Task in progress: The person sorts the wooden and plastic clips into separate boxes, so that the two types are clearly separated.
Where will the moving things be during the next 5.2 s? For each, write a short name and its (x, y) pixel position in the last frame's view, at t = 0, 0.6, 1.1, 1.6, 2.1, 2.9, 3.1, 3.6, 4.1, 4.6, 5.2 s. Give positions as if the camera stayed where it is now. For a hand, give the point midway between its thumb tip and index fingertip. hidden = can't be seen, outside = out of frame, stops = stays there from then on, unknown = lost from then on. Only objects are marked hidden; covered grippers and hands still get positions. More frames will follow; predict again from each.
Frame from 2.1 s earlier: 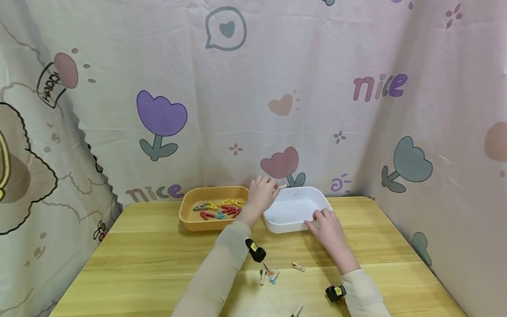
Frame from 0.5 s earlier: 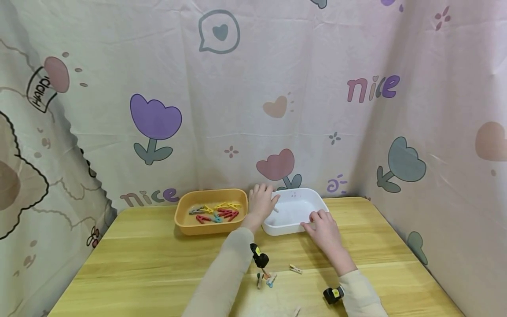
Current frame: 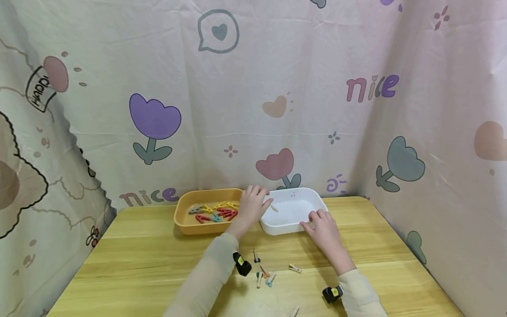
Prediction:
wooden clip with navy decoration: (257, 257) (257, 257) (257, 257) (257, 257) (257, 257) (258, 255) (257, 252) (257, 245) (258, 235) (261, 222) (263, 214)
left hand: (266, 199) (254, 216) (249, 230) (248, 246) (250, 251) (249, 251) (249, 250) (247, 243) (248, 234) (252, 222) (253, 216)

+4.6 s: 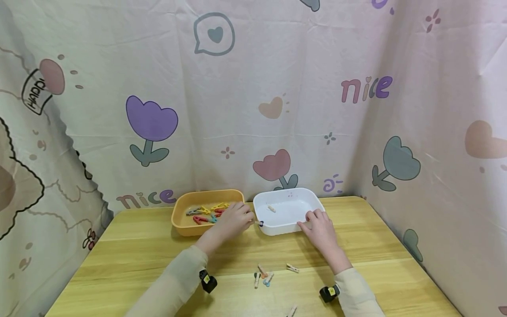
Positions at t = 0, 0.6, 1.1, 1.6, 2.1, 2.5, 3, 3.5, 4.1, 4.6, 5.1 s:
wooden clip with navy decoration: (258, 223) (260, 214) (265, 211) (270, 207) (276, 201) (279, 198) (283, 196) (284, 196) (280, 209) stops
left hand: (249, 223) (251, 217) (255, 213) (260, 210) (267, 204) (271, 201) (274, 199) (275, 199) (275, 197) (273, 200) (266, 205)

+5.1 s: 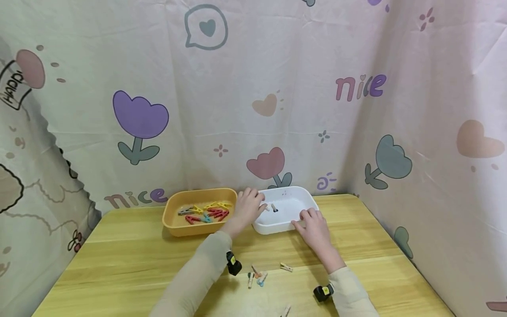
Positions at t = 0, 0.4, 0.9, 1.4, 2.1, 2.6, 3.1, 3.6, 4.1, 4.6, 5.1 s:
wooden clip with orange decoration: (257, 272) (257, 272) (257, 272) (257, 272) (257, 272) (256, 272) (258, 271) (259, 266) (261, 260) (261, 243) (261, 226)
left hand: (260, 204) (253, 211) (245, 223) (245, 241) (248, 262) (249, 265) (249, 266) (249, 264) (251, 256) (251, 241) (250, 227)

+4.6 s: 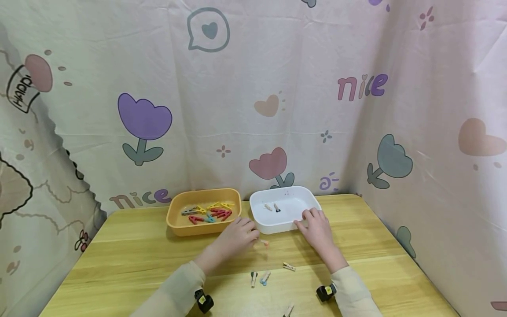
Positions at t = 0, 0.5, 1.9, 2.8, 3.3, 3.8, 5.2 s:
wooden clip with orange decoration: (264, 242) (264, 226) (261, 203) (262, 199) (262, 211) stops
left hand: (253, 241) (252, 226) (250, 204) (251, 202) (252, 197) (251, 203) (246, 226)

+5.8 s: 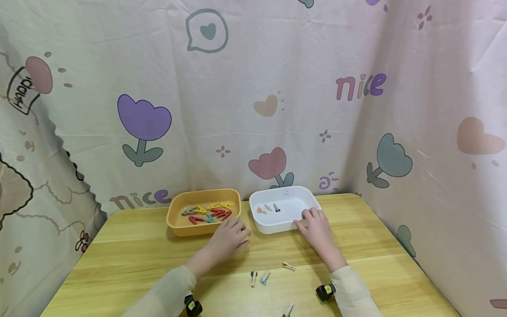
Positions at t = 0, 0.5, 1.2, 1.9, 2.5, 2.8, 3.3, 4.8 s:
wooden clip with dark green decoration: (253, 278) (253, 278) (253, 278) (256, 280) (254, 275) (252, 267) (249, 252) (258, 221)
left hand: (244, 241) (245, 257) (248, 274) (248, 276) (245, 271) (244, 265) (241, 251) (252, 222)

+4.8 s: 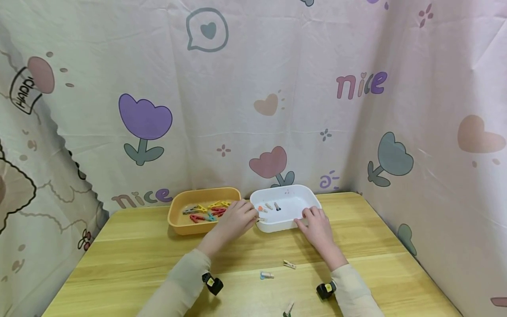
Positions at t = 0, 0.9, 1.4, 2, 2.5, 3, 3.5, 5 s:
wooden clip with dark green decoration: (259, 220) (269, 209) (271, 205) (272, 204) (274, 200) (278, 194) (283, 188) (278, 204)
left hand: (253, 220) (261, 212) (264, 207) (266, 204) (269, 200) (272, 195) (276, 190) (273, 190)

